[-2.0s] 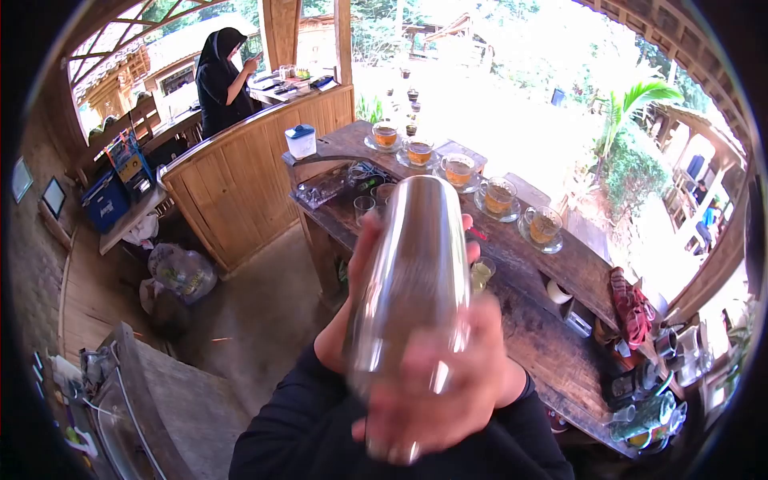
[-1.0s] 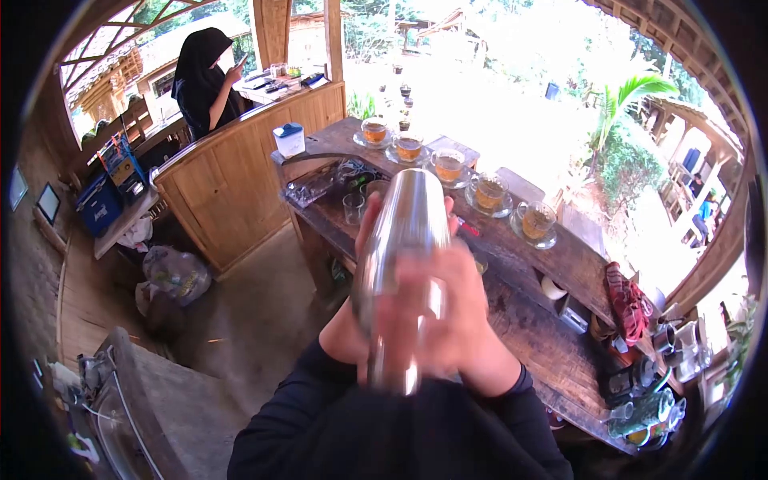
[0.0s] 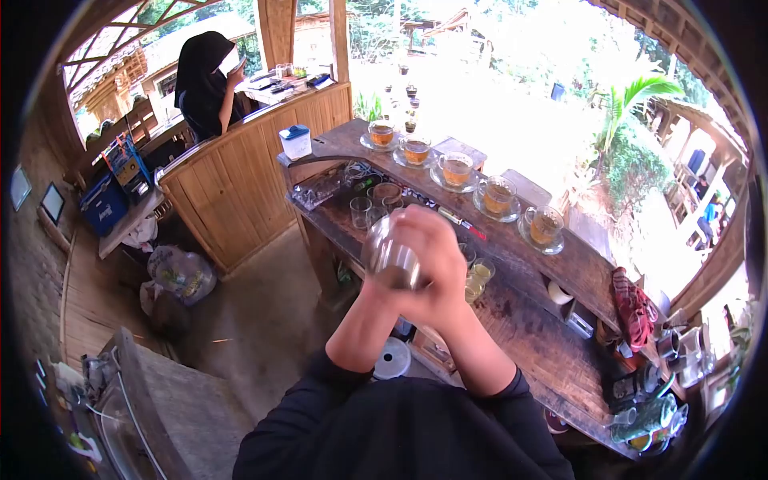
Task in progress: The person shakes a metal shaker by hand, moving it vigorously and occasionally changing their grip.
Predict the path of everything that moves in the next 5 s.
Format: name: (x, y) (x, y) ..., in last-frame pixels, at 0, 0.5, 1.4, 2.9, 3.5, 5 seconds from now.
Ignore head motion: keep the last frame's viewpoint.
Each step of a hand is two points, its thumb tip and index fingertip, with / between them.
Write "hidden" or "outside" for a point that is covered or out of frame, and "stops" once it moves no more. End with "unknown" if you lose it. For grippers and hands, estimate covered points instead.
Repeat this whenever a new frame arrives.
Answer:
stainless steel cocktail shaker: (397, 251) (394, 243) (391, 263) (403, 284) (367, 337) (357, 291)
left hand: (372, 233)/(407, 213) (369, 216)/(430, 217) (373, 222)/(405, 222) (368, 228)/(420, 215) (316, 251)/(404, 230) (342, 225)/(406, 230)
right hand: (379, 286)/(399, 249) (375, 281)/(387, 241) (382, 313)/(381, 277) (380, 301)/(399, 276) (351, 403)/(347, 429) (332, 344)/(334, 326)

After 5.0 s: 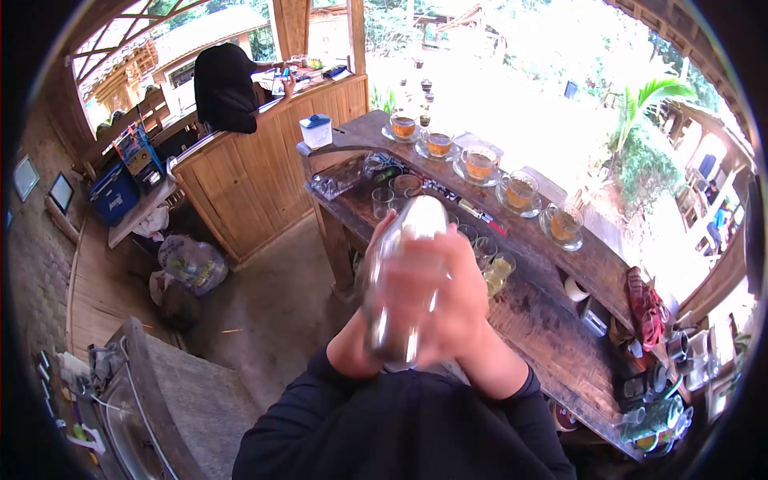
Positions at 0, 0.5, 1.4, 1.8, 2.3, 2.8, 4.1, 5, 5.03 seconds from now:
stainless steel cocktail shaker: (406, 278) (406, 259) (419, 250) (411, 270) (404, 270) (421, 254) (451, 237) (558, 257) (568, 271)
left hand: (383, 212)/(453, 218) (390, 216)/(460, 226) (399, 206)/(463, 219) (387, 207)/(452, 212) (391, 212)/(457, 220) (403, 207)/(460, 213) (418, 200)/(484, 213) (527, 236)/(548, 228) (525, 230)/(556, 228)
right hand: (381, 334)/(389, 314) (387, 307)/(389, 269) (396, 299)/(410, 252) (395, 318)/(393, 301) (385, 327)/(383, 298) (396, 294)/(400, 260) (420, 279)/(451, 229) (545, 301)/(579, 264) (558, 325)/(594, 289)

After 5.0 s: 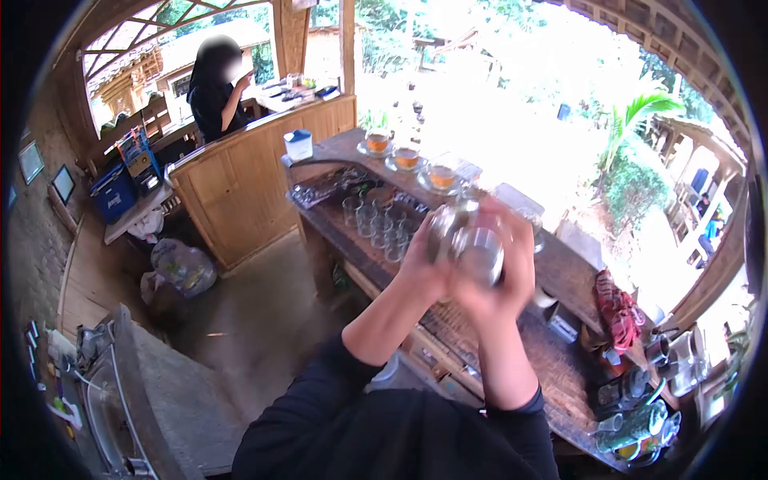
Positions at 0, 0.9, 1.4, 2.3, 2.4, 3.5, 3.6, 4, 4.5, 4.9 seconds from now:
stainless steel cocktail shaker: (469, 240) (406, 230) (327, 203) (383, 203) (366, 216) (686, 355) (686, 321) (699, 317) (703, 314) (705, 356)
left hand: (442, 213)/(473, 211) (394, 198)/(433, 201) (341, 168)/(368, 169) (380, 185)/(409, 188) (361, 147)/(425, 158) (691, 284)/(707, 306) (673, 274)/(693, 296) (685, 278)/(691, 283) (691, 271)/(709, 283) (714, 278)/(727, 305)
right hand: (437, 275)/(463, 237) (387, 225)/(404, 190) (292, 222)/(297, 187) (345, 208)/(360, 182) (315, 301)/(305, 290) (666, 371)/(684, 385) (686, 337)/(710, 334) (700, 347)/(727, 334) (694, 346)/(730, 318) unknown

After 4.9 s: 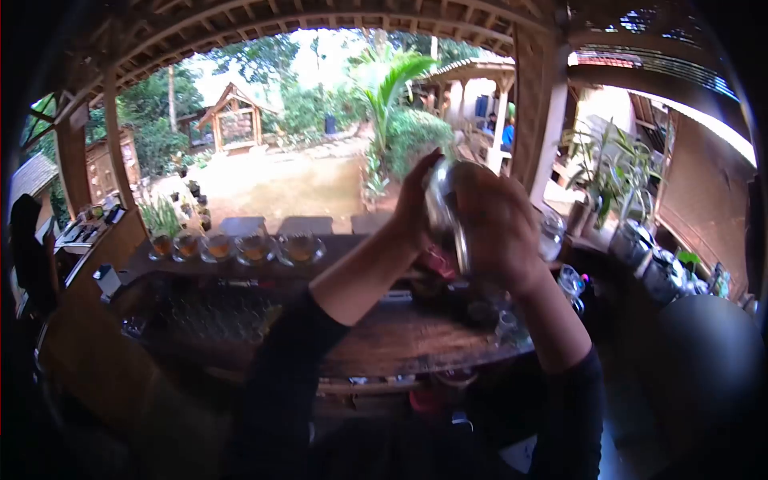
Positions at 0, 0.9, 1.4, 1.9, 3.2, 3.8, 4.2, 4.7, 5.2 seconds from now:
stainless steel cocktail shaker: (461, 216) (544, 242) (518, 228) (402, 210) (192, 272) (181, 300) (205, 304) (188, 333) (163, 331)
left hand: (429, 161)/(471, 166) (512, 170)/(547, 179) (493, 170)/(529, 177) (408, 200)/(435, 199) (196, 279)/(195, 262) (167, 256)/(211, 245) (193, 270)/(237, 263) (163, 285)/(211, 270) (134, 293)/(178, 266)
right hand: (452, 261)/(477, 229) (540, 263)/(556, 222) (509, 262)/(530, 223) (391, 245)/(406, 207) (170, 285)/(172, 256) (166, 340)/(157, 324) (178, 330)/(175, 299) (175, 380)/(167, 374) (170, 391)/(167, 404)

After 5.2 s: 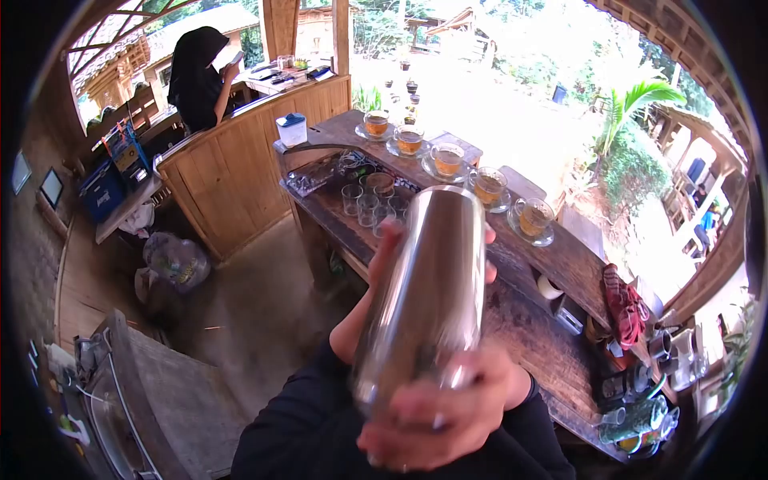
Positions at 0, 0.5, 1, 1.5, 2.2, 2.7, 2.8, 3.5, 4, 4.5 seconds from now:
stainless steel cocktail shaker: (425, 314) (379, 297) (370, 281) (419, 269) (505, 358) (543, 418) (537, 399) (502, 355) (416, 291) (345, 247)
left hand: (374, 208)/(478, 216) (325, 215)/(420, 193) (334, 193)/(419, 189) (406, 201)/(461, 215) (458, 249)/(553, 257) (478, 354)/(583, 308) (493, 339)/(572, 307) (468, 296)/(495, 303) (399, 204)/(476, 225) (346, 179)/(407, 187)
right hand: (392, 410)/(381, 432) (352, 381)/(342, 392) (340, 344)/(334, 349) (397, 305)/(408, 270) (489, 356)/(526, 344) (518, 471)/outside (518, 466)/outside (467, 397)/(506, 378) (386, 334)/(392, 321) (296, 304)/(299, 264)

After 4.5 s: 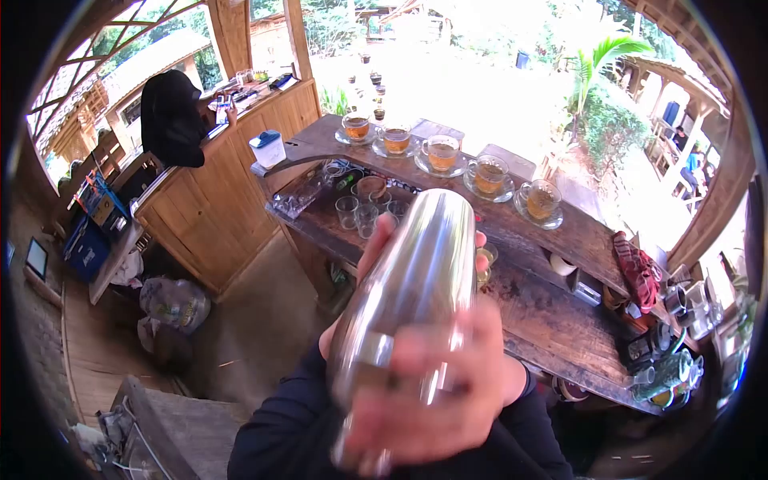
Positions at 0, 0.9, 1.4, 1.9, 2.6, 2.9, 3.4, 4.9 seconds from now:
stainless steel cocktail shaker: (406, 322) (427, 320) (498, 365) (533, 394) (482, 267) (480, 334) (473, 307) (653, 403)
left hand: (371, 222)/(453, 224) (398, 201)/(486, 211) (435, 249)/(533, 239) (458, 273)/(565, 254) (461, 252)/(485, 237) (409, 229)/(500, 224) (435, 240)/(493, 241) (649, 329)/(676, 310)
right hand: (365, 401)/(374, 377) (394, 368)/(396, 364) (463, 428)/(484, 454) (514, 443)/(528, 454) (481, 306)/(503, 261) (466, 404)/(472, 423) (458, 354)/(466, 329) (651, 439)/(686, 423)

